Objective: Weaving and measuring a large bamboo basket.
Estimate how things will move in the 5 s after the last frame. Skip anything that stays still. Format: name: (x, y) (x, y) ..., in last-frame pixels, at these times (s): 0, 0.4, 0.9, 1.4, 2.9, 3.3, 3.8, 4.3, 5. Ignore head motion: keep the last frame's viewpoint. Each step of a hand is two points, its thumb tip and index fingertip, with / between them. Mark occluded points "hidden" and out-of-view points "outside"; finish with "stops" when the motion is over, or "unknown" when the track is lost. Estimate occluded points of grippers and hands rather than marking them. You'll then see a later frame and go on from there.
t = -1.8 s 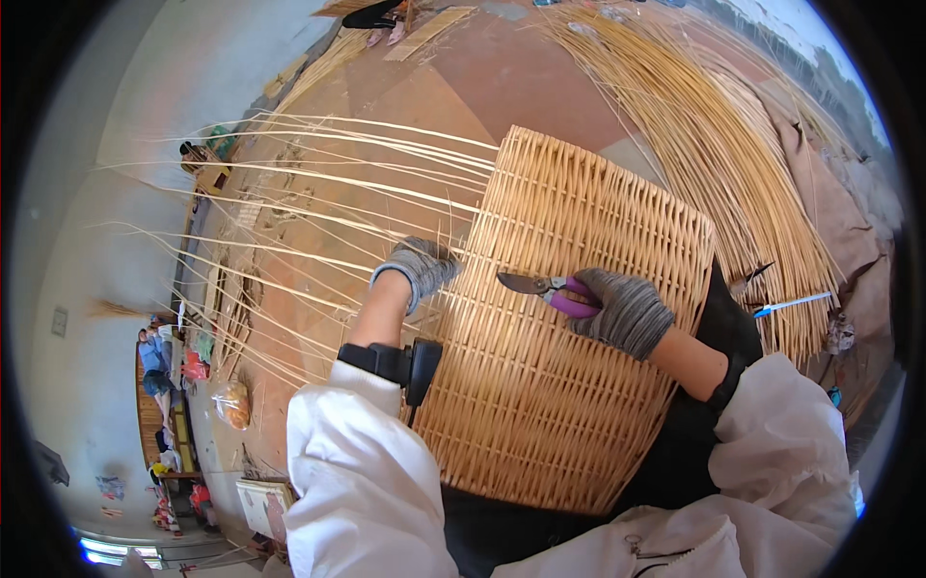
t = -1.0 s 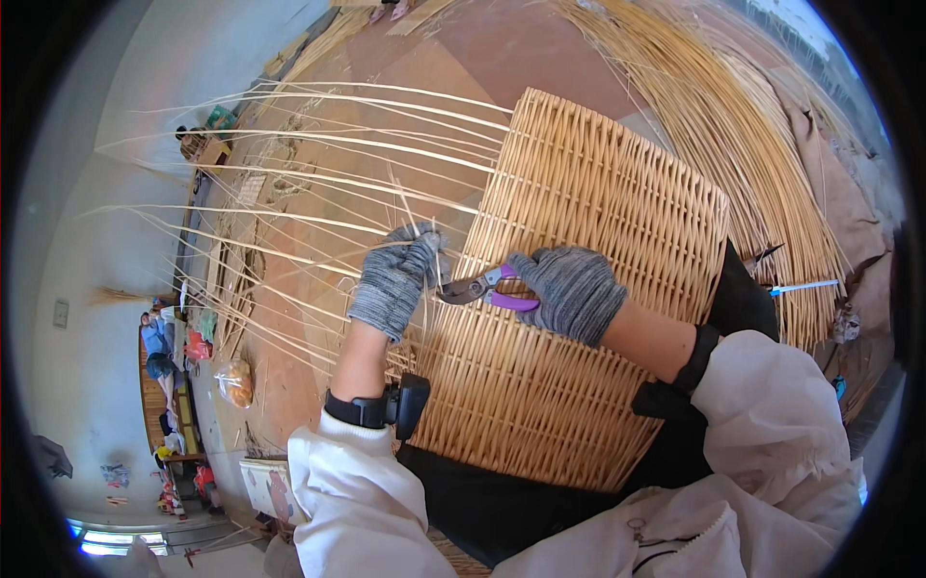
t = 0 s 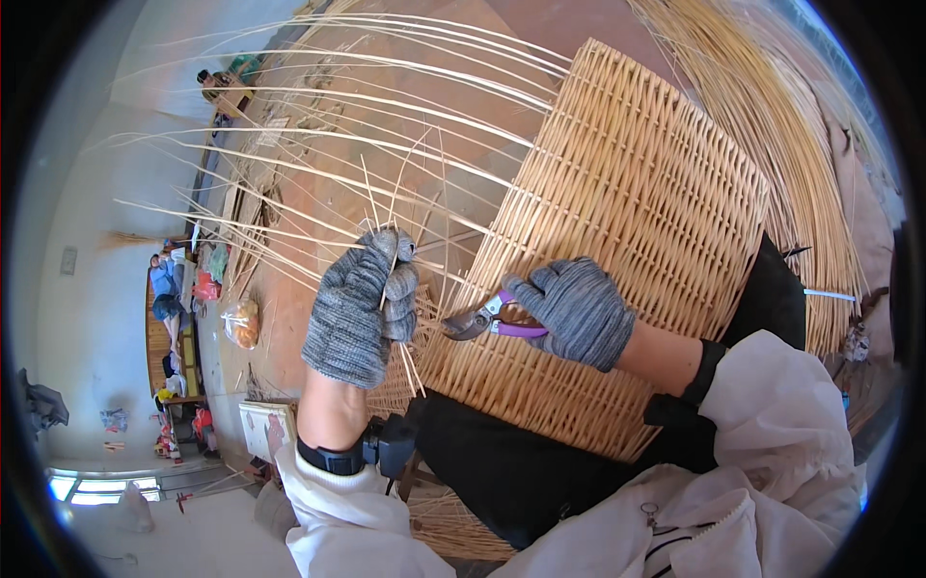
large woven basket: (600, 253) (600, 253) (600, 253) (591, 257) (595, 266) (608, 266) (599, 278) (619, 237) (563, 259)
purple-handled pruning shears: (492, 316) (503, 317) (493, 323) (749, 149) (733, 347) (791, 247) (847, 268) (811, 312) (823, 314)
tape measure with extended blade: (826, 295) (826, 295) (826, 295) (826, 295) (826, 295) (826, 295) (826, 295) (826, 295) (847, 281)
bunch of thin strand ends: (379, 224) (458, 237) hidden hidden hidden hidden hidden hidden hidden
left hand: (389, 238)/(408, 252) (462, 256)/(442, 252) (373, 312)/(372, 310) (380, 523)/(369, 512) (398, 249)/(405, 256) (474, 135)/(449, 87) (542, 96)/(530, 98) (664, 312)/(654, 220) (692, 355)/(690, 299)
right hand: (533, 332)/(516, 280) (545, 337)/(536, 289) (545, 338)/(539, 300) (741, 189)/(741, 186) (719, 385)/(709, 372) (782, 294)/(779, 254) (842, 294)/(830, 294) (797, 316)/(800, 325) (826, 307)/(830, 303)

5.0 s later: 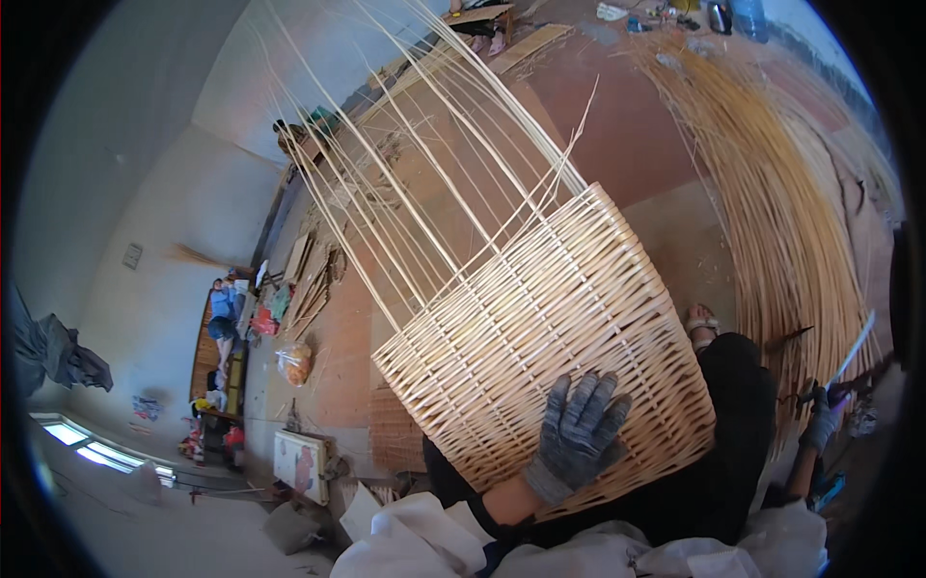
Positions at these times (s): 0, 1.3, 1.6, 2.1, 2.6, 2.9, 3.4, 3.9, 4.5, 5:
purple-handled pruning shears: (825, 396) (642, 415) (625, 462) (627, 476) (750, 481) (845, 403) (682, 310) (554, 261) (486, 321) (446, 334)
tape measure with extended blade: (849, 358) (541, 417) (534, 430) (545, 423) (641, 388) (817, 317) hidden hidden hidden hidden
bunch of thin strand ends: (535, 195) (535, 195) (535, 195) (535, 195) (535, 195) (535, 195) (504, 185) (415, 183) (351, 241) hidden
left hand: (624, 442)/(622, 396) (447, 277)/(440, 262) (462, 284)/(453, 267) (447, 254)/(439, 234) (443, 274)/(441, 262) (442, 283)/(438, 280) (507, 227)/(503, 213) (455, 228)/(464, 221) (391, 265)/(411, 270) (294, 313)/(315, 293)
right hand: (827, 389)/(833, 383) (602, 454)/(607, 451) (588, 489)/(599, 482) (593, 501)/(602, 501) (751, 473)/(726, 487) (827, 423)/(829, 422) (689, 366)/(716, 325) (575, 311)/(600, 252) (510, 358)/(530, 298) (468, 367)/(490, 330)

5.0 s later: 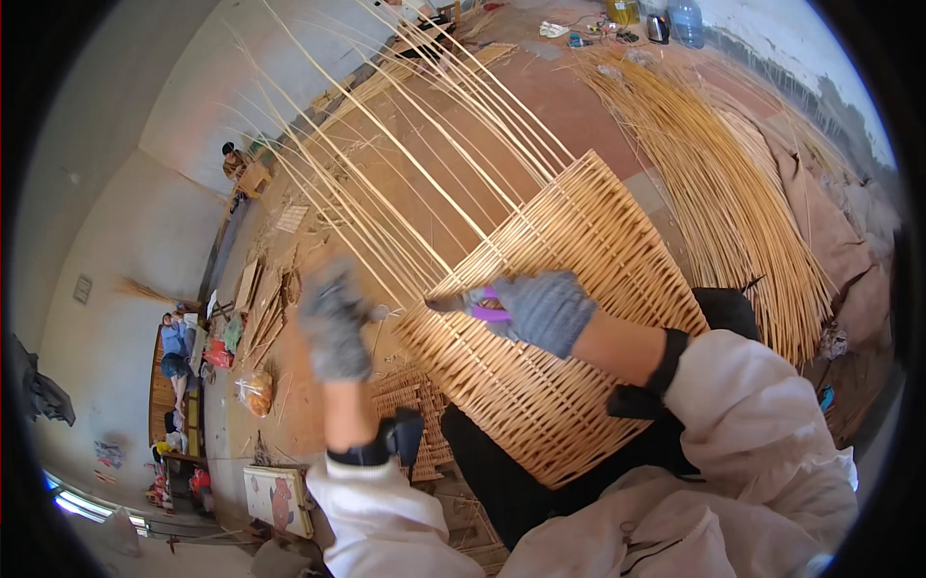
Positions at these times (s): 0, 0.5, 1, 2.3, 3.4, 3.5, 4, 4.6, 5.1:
large woven basket: (557, 318) (568, 321) (566, 316) (601, 321) stops
purple-handled pruning shears: (475, 302) (725, 258) (741, 342) (580, 357) (525, 324) (521, 324) (551, 301) (523, 316) (586, 270)
bunch of thin strand ends: hidden hidden hidden (501, 287) (496, 296) (498, 291) (497, 250) (465, 259) hidden
left hand: (325, 286)/(342, 267) (551, 353)/(529, 309) (561, 147)/(542, 186) (486, 315)/(478, 305) (485, 319)/(481, 314) (483, 322)/(481, 315) (511, 279)/(494, 281) (487, 285)/(482, 285) (539, 210)/(529, 199)
right hand: (501, 329)/(514, 294) (705, 298)/(712, 286) (732, 349)/(713, 345) (595, 388)/(604, 346) (550, 343)/(551, 301) (545, 344)/(547, 308) (577, 323)/(579, 282) (553, 330)/(543, 294) (604, 290)/(611, 269)

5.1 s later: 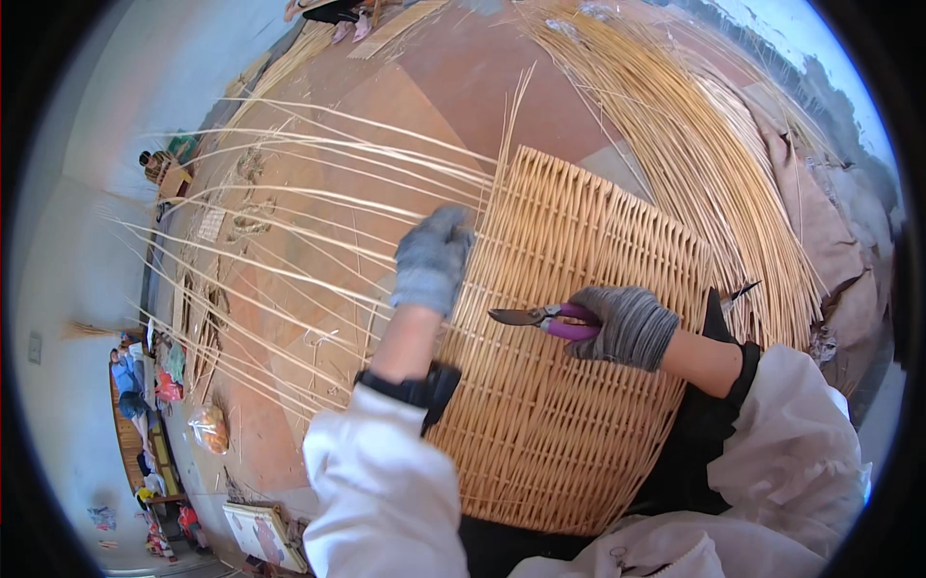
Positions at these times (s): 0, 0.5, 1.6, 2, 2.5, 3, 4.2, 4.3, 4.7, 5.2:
purple-handled pruning shears: (546, 318) (574, 227) (561, 196) (551, 158) (549, 160) (542, 154) (462, 135) (468, 125) (462, 132) (651, 147)
bunch of thin strand ends: (505, 144) (507, 128) (491, 126) (490, 120) (490, 120) (490, 120) (486, 115) (486, 115) (486, 112) (493, 120)
left hand: (473, 232)/(456, 215) (520, 156)/(487, 161) (500, 164)/(494, 164) (504, 166)/(493, 164) (503, 166)/(494, 163) (504, 163)/(497, 163) (488, 164)/(471, 168) (487, 164)/(472, 168) (486, 161)/(476, 164) (507, 161)/(496, 159)
right hand: (571, 350)/(580, 310) (602, 264)/(607, 223) (585, 226)/(595, 196) (571, 184)/(585, 175) (571, 184)/(585, 177) (567, 186)/(577, 174) (516, 159)/(504, 150) (513, 158)/(502, 148) (508, 159)/(497, 145) (655, 182)/(642, 168)

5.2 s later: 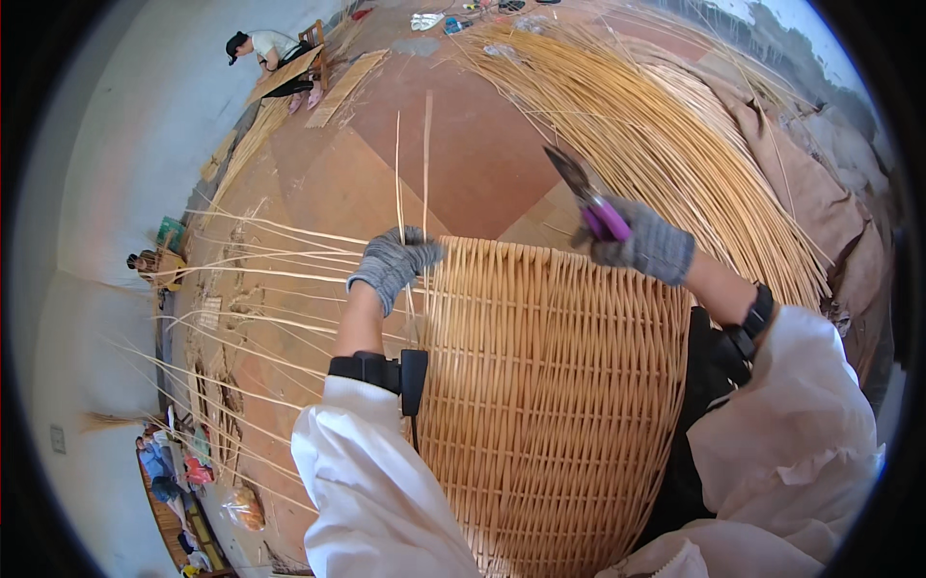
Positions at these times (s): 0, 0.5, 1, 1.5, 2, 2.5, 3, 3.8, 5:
large woven basket: (547, 405) (544, 407) (537, 423) (537, 423) (537, 423) (537, 423) (537, 423) (537, 423) (556, 404)
purple-handled pruning shears: (589, 197) (616, 239) (517, 289) (475, 289) (459, 324) (473, 372) (451, 394) (771, 313) (738, 379)
bunch of thin strand ends: (412, 210) (409, 206) (429, 213) (376, 236) (339, 249) (309, 286) (296, 360) hidden hidden
left hand: (439, 248)/(429, 246) (423, 246)/(416, 241) (446, 250)/(433, 251) (397, 259)/(400, 254) (367, 274)/(383, 282) (318, 300)/(340, 314) (304, 366)/(320, 382) outside (394, 487)/(377, 477)
right hand: (599, 240)/(584, 222) (614, 292)/(608, 265) (539, 337)/(548, 290) (507, 318)/(510, 268) (497, 350)/(500, 308) (506, 397)/(508, 351) (493, 407)/(483, 373) (772, 332)/(769, 331) (706, 484)/(707, 475)

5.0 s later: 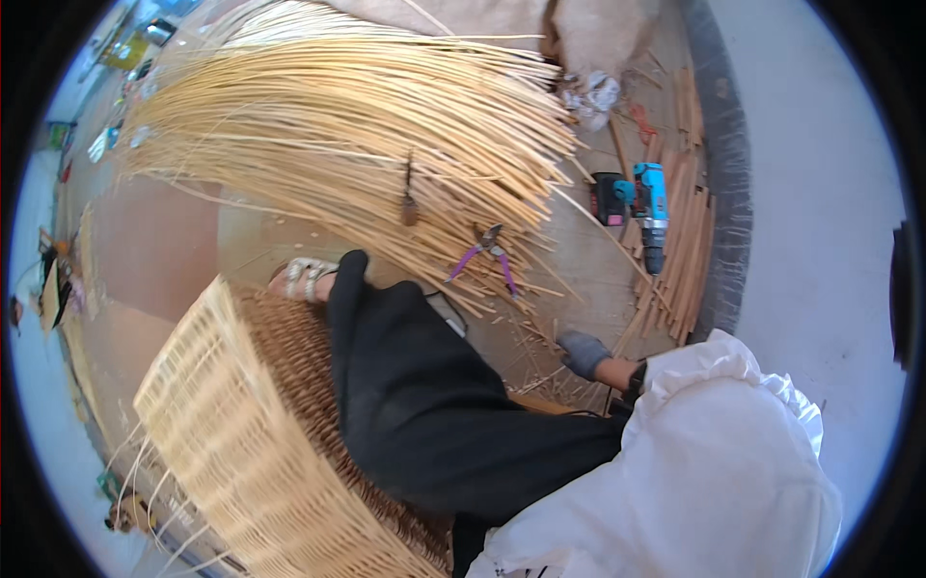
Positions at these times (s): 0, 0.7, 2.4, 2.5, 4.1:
large woven basket: (282, 448) outside (281, 522) (278, 522) (275, 551)
tape measure with extended blade: hidden hidden (221, 571) (222, 569) (167, 491)
left hand: (281, 556)/(278, 553) outside outside outside outside
right hand: (564, 354)/(559, 343) (503, 281)/(494, 256) outside/(138, 555) (156, 577)/(140, 552) (328, 541)/(333, 535)

